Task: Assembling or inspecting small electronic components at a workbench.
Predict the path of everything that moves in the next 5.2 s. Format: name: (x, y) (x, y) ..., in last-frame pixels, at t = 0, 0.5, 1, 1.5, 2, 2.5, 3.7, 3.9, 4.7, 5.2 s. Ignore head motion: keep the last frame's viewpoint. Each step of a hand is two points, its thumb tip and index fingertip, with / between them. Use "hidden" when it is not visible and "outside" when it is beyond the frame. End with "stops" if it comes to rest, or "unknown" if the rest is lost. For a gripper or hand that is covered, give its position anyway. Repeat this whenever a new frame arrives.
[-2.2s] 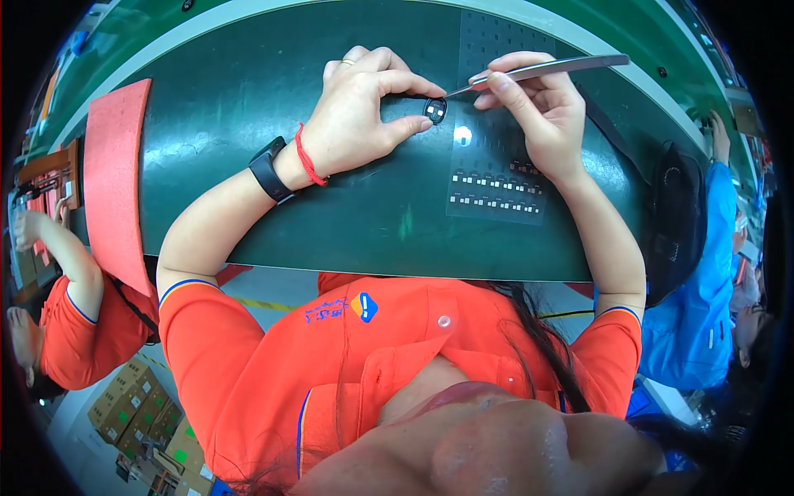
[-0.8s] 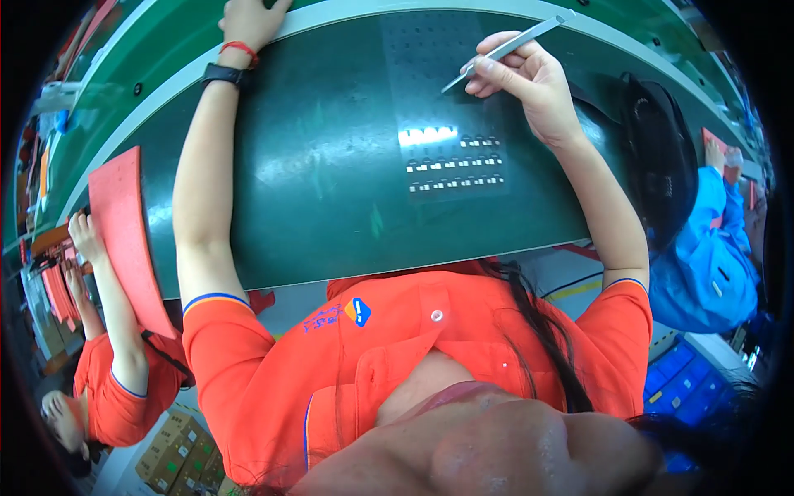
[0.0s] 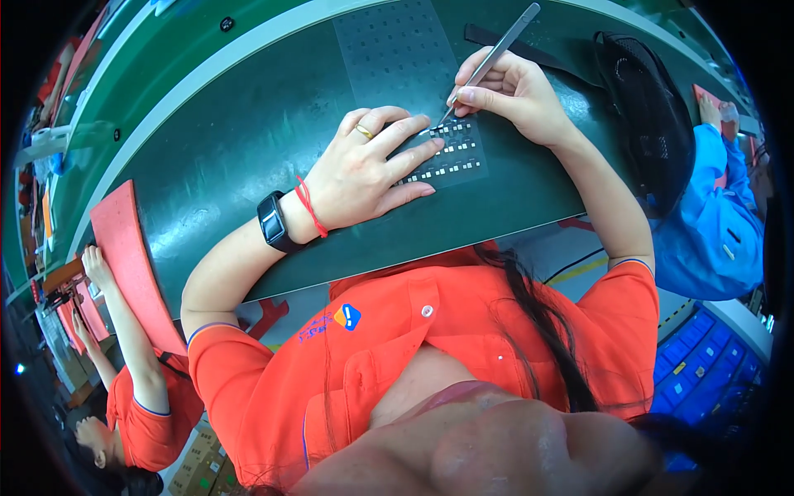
metal tweezers: (491, 60) (492, 61) (500, 51) (500, 53) (383, 25) hidden hidden hidden (381, 41) (392, 38)
black oval plastic housing: hidden hidden hidden (301, 32) (334, 113) (339, 116) stops
small flex circuit with two pads: (437, 130) (437, 129) (452, 109) (453, 111) (344, 108) (347, 116) stops
left hand: (428, 186)/(438, 145) (426, 187)/(438, 146) (323, 15)/outside (318, 39)/(310, 23) (339, 133)/(329, 95) (339, 133)/(335, 104) (340, 134)/(338, 105) (341, 134)/(339, 105) (340, 135)/(337, 108) (336, 135)/(332, 105)
right hand: (465, 96)/(459, 81) (467, 97)/(460, 82) (487, 65)/(481, 54) (483, 65)/(479, 56) (360, 53)/(357, 46) unknown

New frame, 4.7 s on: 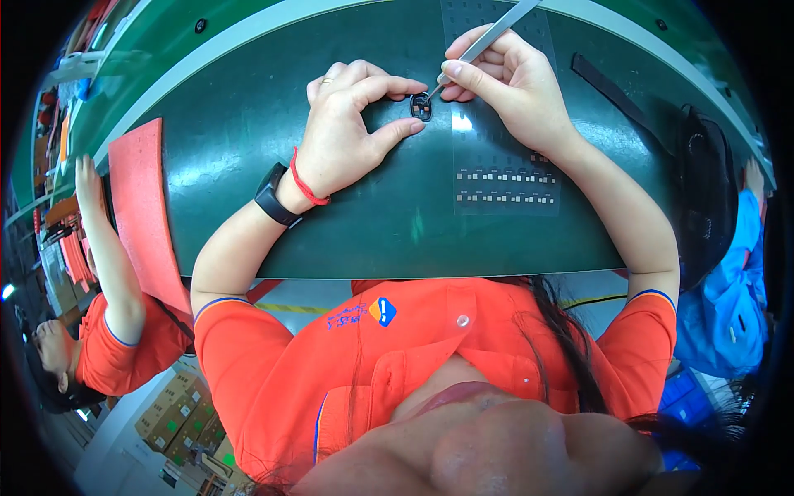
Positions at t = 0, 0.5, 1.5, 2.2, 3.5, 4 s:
metal tweezers: (486, 41) (501, 43) (533, 41) (605, 104) (618, 99) (617, 103)
black oval plastic housing: (421, 107) (419, 109) (408, 50) (204, 11) stops
small flex circuit with two pads: (421, 107) (420, 109) (404, 51) hidden hidden hidden
small flex circuit with two pads: (532, 152) (532, 152) (532, 152) (532, 152) (554, 134) (551, 138)
left hand: (413, 125)/(417, 95) (409, 124)/(414, 91) (399, 57)/(397, 29) (495, 207)/(524, 157) (502, 163)/(526, 118) outside
right hand: (454, 69)/(452, 56) (450, 85)/(449, 69) (475, 68)/(472, 52) (568, 129)/(564, 112) (605, 104)/(596, 92) (601, 107)/(597, 98)

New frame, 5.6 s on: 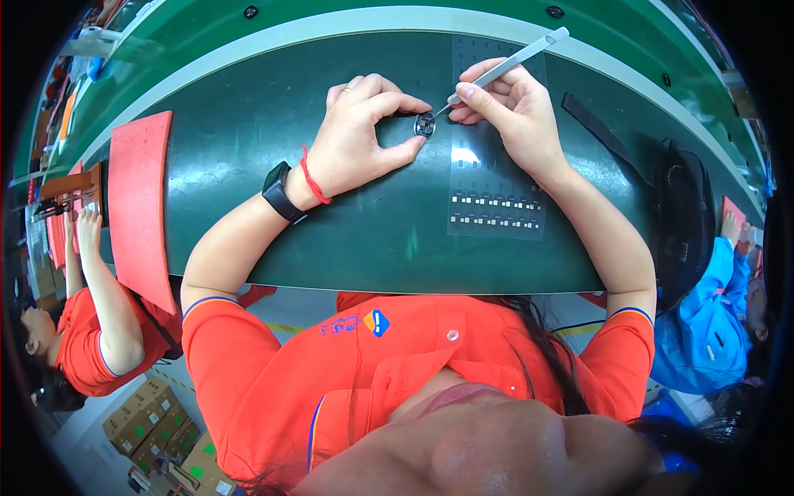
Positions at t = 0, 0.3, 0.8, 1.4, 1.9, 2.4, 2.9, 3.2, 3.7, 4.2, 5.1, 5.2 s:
metal tweezers: (502, 69) (503, 68) (502, 70) (500, 72) (510, 77) (508, 120) (508, 108) (543, 83) (600, 157) (605, 154) stops
black oval plastic housing: (424, 124) (426, 123) (428, 123) (429, 122) (428, 122) (427, 122) (425, 122) outside outside stops
left hand: (417, 140)/(423, 113) (413, 137)/(424, 110) (416, 137)/(425, 110) (418, 139)/(424, 111) (418, 139)/(425, 111) (418, 137)/(424, 112) (418, 135)/(423, 109) (391, 16)/outside (478, 161)/(502, 121) (498, 234)/(533, 197) stops

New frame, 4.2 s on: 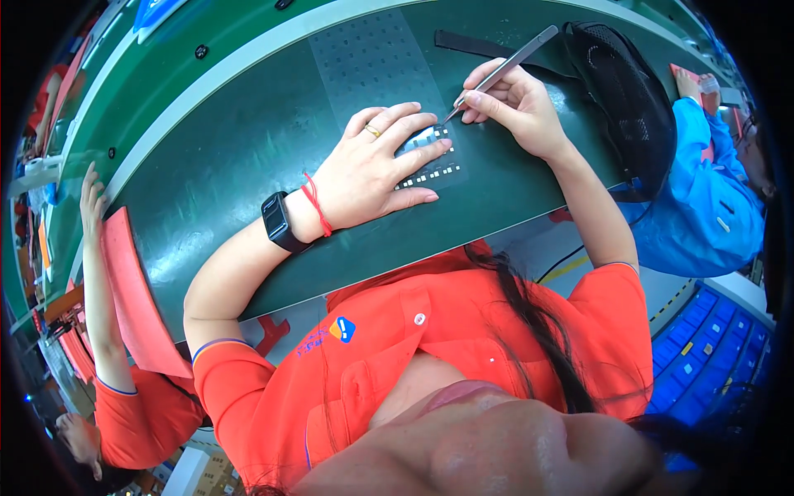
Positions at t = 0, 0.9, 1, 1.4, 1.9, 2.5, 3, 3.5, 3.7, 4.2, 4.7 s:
metal tweezers: (502, 71) (503, 72) (500, 69) (513, 61) (499, 57) (365, 52) (372, 58) stops
black oval plastic housing: (284, 2) (284, 2) (284, 2) (285, 30) (287, 57) (313, 147) stops
small flex circuit with two pads: (440, 131) (440, 130) (434, 130) (460, 109) (443, 107) (320, 139) (324, 144) stops
left hand: (431, 194)/(447, 145) (431, 193)/(448, 147) (430, 193)/(450, 150) (318, 32)/(293, 4) (303, 61)/(296, 43) (331, 162)/(321, 132) stops
right hand: (474, 98)/(469, 86) (475, 99)/(469, 89) (478, 96)/(471, 86) (506, 65)/(497, 59) (487, 60)/(477, 55) (345, 80)/(338, 72) (348, 94)/(343, 84) stops

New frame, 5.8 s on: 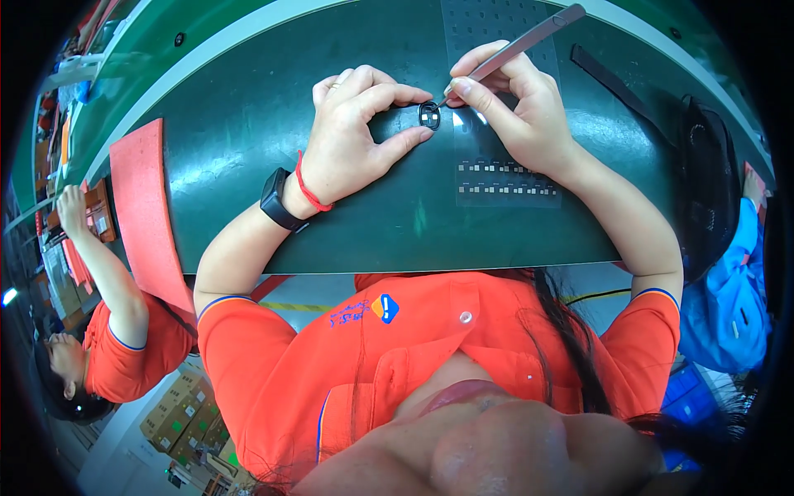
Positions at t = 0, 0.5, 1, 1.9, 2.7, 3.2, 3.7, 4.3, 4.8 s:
metal tweezers: (511, 52) (522, 76) (522, 64) (573, 93) (547, 97) (545, 101) (539, 97) (546, 90) (514, 68)
black oval plastic housing: (429, 115) (429, 115) (422, 117) (200, 19) stops
small flex circuit with two pads: (464, 167) (464, 167) (464, 167) (464, 167) (464, 167) (464, 167) (462, 165) (481, 151) (448, 140)
left hand: (422, 134)/(425, 104) (422, 134)/(425, 104) (418, 130)/(422, 103) (386, 20)/outside (441, 212)/(463, 180) (441, 213)/(465, 179) (439, 212)/(464, 179) outside outside
right hand: (464, 86)/(459, 70) (464, 100)/(463, 88) (468, 87)/(463, 78) (532, 116)/(532, 97) (506, 132)/(502, 114) (507, 134)/(503, 117) (504, 132)/(498, 115) (530, 101)/(524, 88) (495, 83)/(487, 69)

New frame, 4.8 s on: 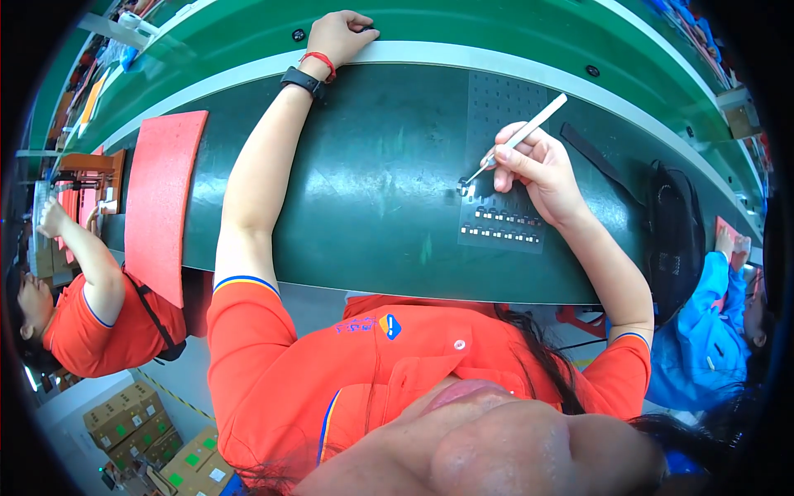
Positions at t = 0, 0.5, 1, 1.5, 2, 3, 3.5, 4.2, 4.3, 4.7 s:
metal tweezers: (517, 138) (516, 109) (497, 101) (496, 101) (493, 104) (499, 106) (503, 135) (514, 106) (520, 106) (564, 155)
black oval plastic housing: (361, 26) (430, 144) (428, 156) (431, 153) (430, 154) (429, 153) (426, 139) (422, 120) (406, 51) hidden
small flex circuit with two pads: (462, 187) (459, 141) (431, 153) (431, 153) (431, 154) (430, 154) (431, 155) (424, 120) hidden hidden
left hand: (370, 31)/(363, 23) (440, 157)/(440, 133) (416, 171)/(431, 142) (417, 166)/(430, 141) stops
right hand: (502, 148)/(497, 137) (501, 112)/(493, 103) (466, 118)/(464, 106) (460, 123)/(460, 112) (460, 123)/(460, 112) (458, 135)/(458, 120) (456, 149)/(457, 139) (472, 128)/(473, 112) (479, 126)/(480, 111) (531, 172)/(528, 159)

